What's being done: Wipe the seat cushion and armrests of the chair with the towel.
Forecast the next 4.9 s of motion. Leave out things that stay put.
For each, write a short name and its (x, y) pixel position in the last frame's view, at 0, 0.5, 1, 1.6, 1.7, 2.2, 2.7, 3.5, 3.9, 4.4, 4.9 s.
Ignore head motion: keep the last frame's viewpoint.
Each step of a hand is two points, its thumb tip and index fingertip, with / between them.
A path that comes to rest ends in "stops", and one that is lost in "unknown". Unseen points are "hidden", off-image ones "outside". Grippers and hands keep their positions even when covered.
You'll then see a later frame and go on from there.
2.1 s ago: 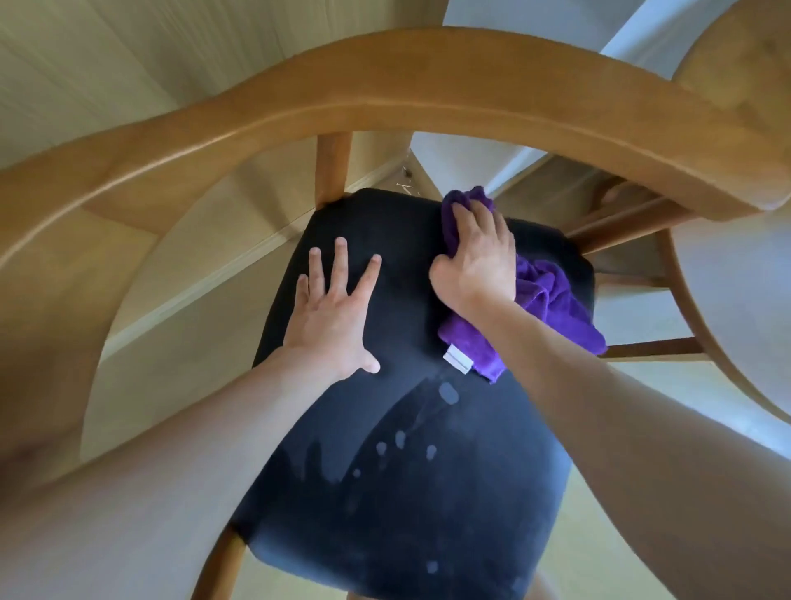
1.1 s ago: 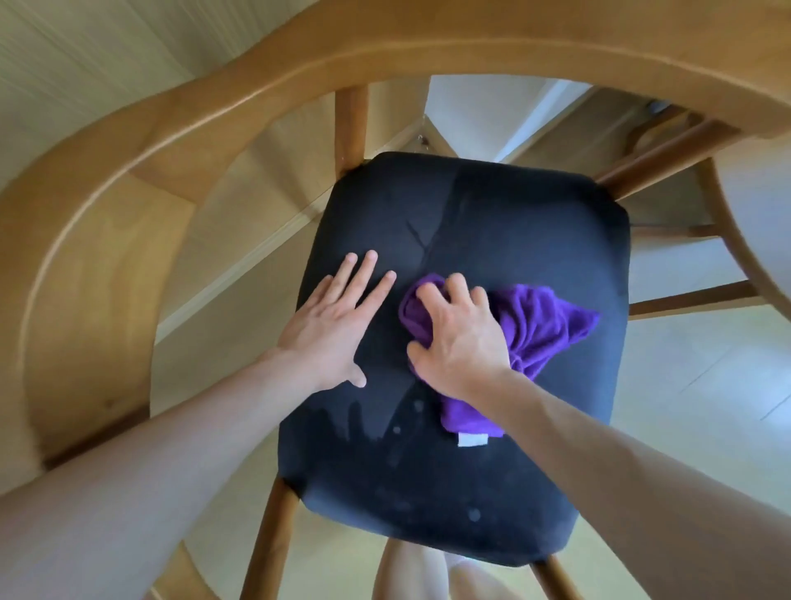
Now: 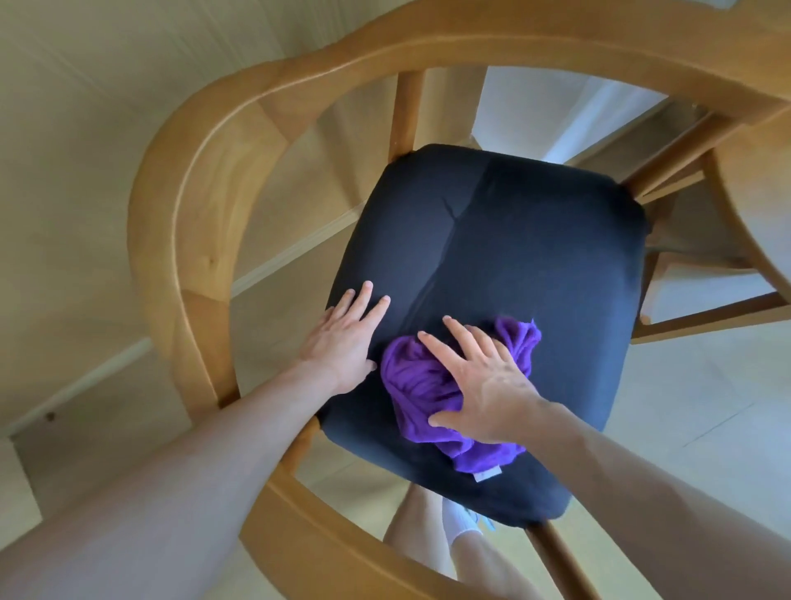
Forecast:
purple towel: (451, 390) (434, 348) (425, 319) (391, 351) (394, 369) (406, 329) (404, 324) (455, 227) (463, 266) (506, 187) (465, 261)
left hand: (374, 355)/(385, 291) (415, 320)/(410, 324) (362, 273)/(364, 275) (363, 232)/(424, 222) (352, 242)/(422, 222) (356, 271)/(424, 221) (356, 269)/(426, 220) (375, 267)/(425, 217) (366, 257)/(427, 218) (360, 281)/(404, 182) (362, 285)/(409, 184)
right hand: (429, 415)/(423, 330) (447, 289)/(440, 309) (457, 296)/(464, 303) (347, 372)/(365, 339) (352, 390)/(367, 362) (356, 345)/(372, 321) (371, 336)/(377, 301) (439, 226)/(430, 184) (446, 294)/(451, 241) (479, 173)/(507, 144) (462, 247)/(469, 215)

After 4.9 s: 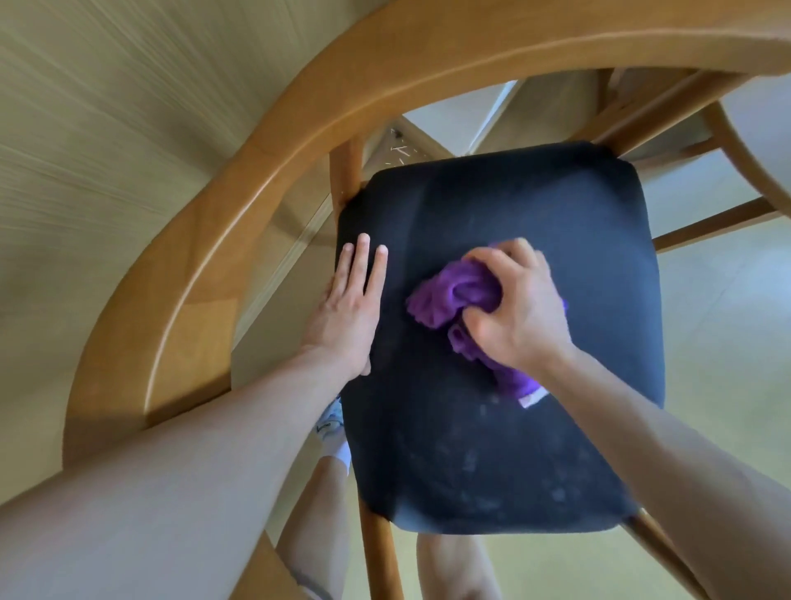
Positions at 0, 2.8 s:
purple towel: (484, 319) (379, 283)
left hand: (368, 366)/(378, 243) (280, 255)/(268, 247)
right hand: (475, 306)/(466, 261) (324, 318)/(343, 265)

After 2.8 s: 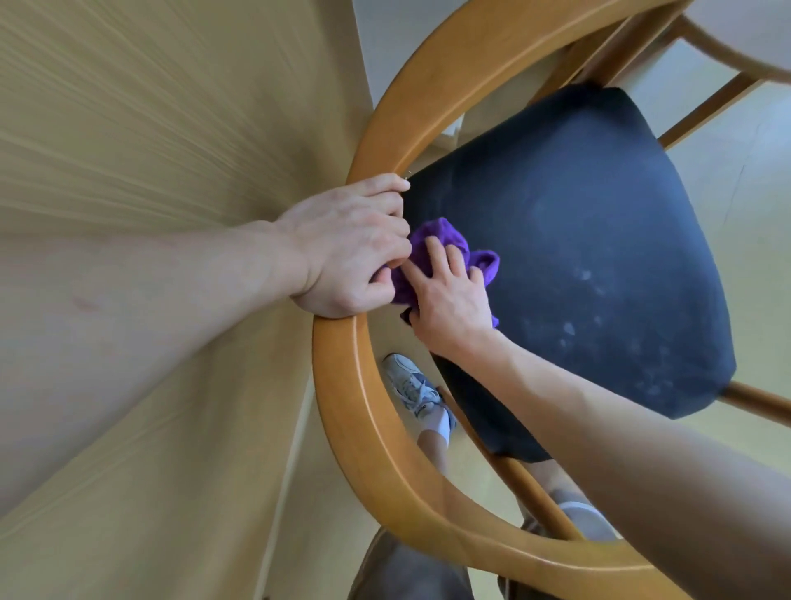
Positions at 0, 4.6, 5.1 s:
purple towel: (445, 270) (541, 250) (580, 302)
right hand: (411, 313)/(410, 266) (520, 269)/(529, 229) (572, 297)/(592, 260)

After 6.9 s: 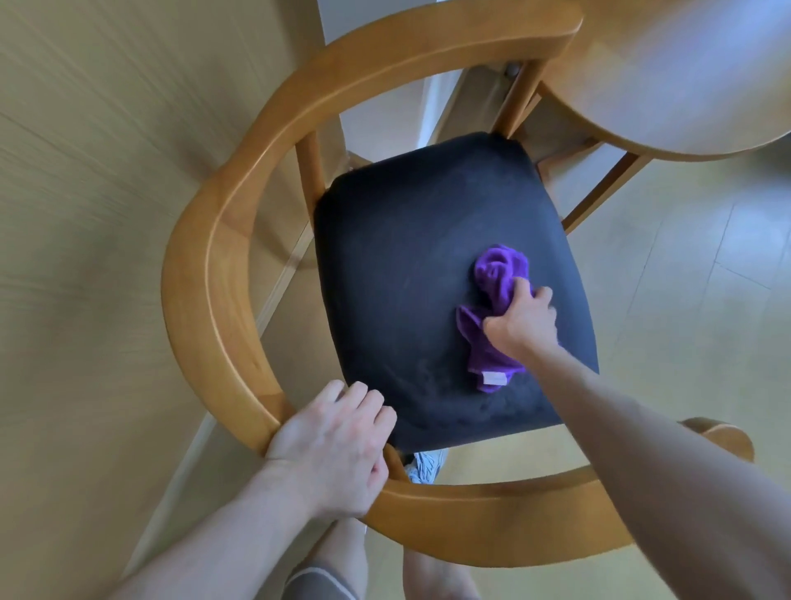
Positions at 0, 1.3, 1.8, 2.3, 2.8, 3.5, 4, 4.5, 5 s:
purple towel: (497, 315) (530, 409) (581, 508) (650, 519) (647, 494) (676, 445) (672, 454) (527, 512) (599, 488)
left hand: (379, 472)/(368, 447) (400, 422)/(399, 408) (575, 505)/(571, 483) (680, 522)/(620, 468) (699, 505)/(668, 439) (736, 427)/(670, 421) (731, 453)/(671, 407) (555, 539)/(528, 461) (619, 507)/(593, 448)
right hand: (489, 319)/(510, 293) (532, 404)/(528, 357) (596, 513)/(619, 497) (758, 511)/(776, 544) (692, 441)/(713, 445) (724, 400)/(701, 427) (765, 410)/(729, 426) (601, 481)/(647, 484) (679, 448)/(732, 431)

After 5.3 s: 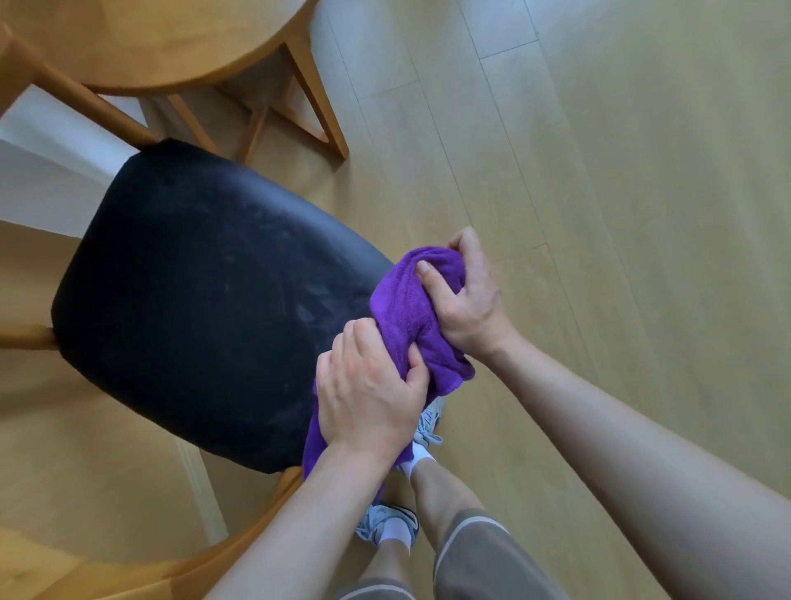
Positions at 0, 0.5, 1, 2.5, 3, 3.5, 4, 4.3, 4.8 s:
purple towel: (398, 346) (402, 331) (362, 424) (413, 328) (388, 367) (336, 490) (330, 501) (375, 482) (378, 412)
left hand: (405, 345)/(378, 345) (410, 300)/(384, 307) (375, 437)/(332, 393) (473, 330)/(396, 309) (431, 385)/(349, 318) (328, 548)/(265, 491) (317, 580)/(257, 577) (352, 525)/(345, 473) (422, 432)/(337, 377)
right hand: (422, 262)/(446, 266) (441, 239)/(442, 251) (404, 338)/(452, 301) (417, 248)/(437, 261) (414, 266)/(445, 235) (362, 428)/(421, 402) (393, 380)/(403, 381) (413, 303)/(412, 296) (385, 320)/(388, 285)

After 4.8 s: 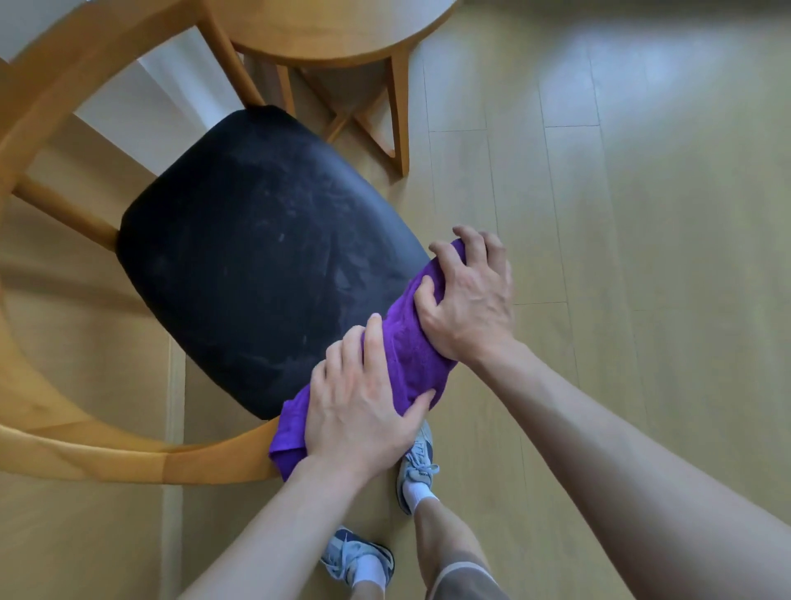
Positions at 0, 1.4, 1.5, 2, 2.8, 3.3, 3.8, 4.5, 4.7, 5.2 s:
purple towel: (395, 361) (201, 449) (164, 455) (203, 453) (199, 441) (233, 441) (219, 442) (9, 395) outside outside
left hand: (432, 388)/(370, 318) (143, 492)/(128, 408) (93, 492)/(87, 405) (191, 530)/(149, 447) (163, 469)/(150, 436) (193, 476)/(183, 430) (155, 457)/(167, 425) outside outside outside
right hand: (426, 281)/(434, 257) (216, 432)/(251, 434) (171, 447)/(210, 441) (225, 477)/(251, 410) (197, 425)/(241, 437) (274, 480)/(288, 414) (256, 470)/(276, 417) (10, 457)/(42, 431) outside outside

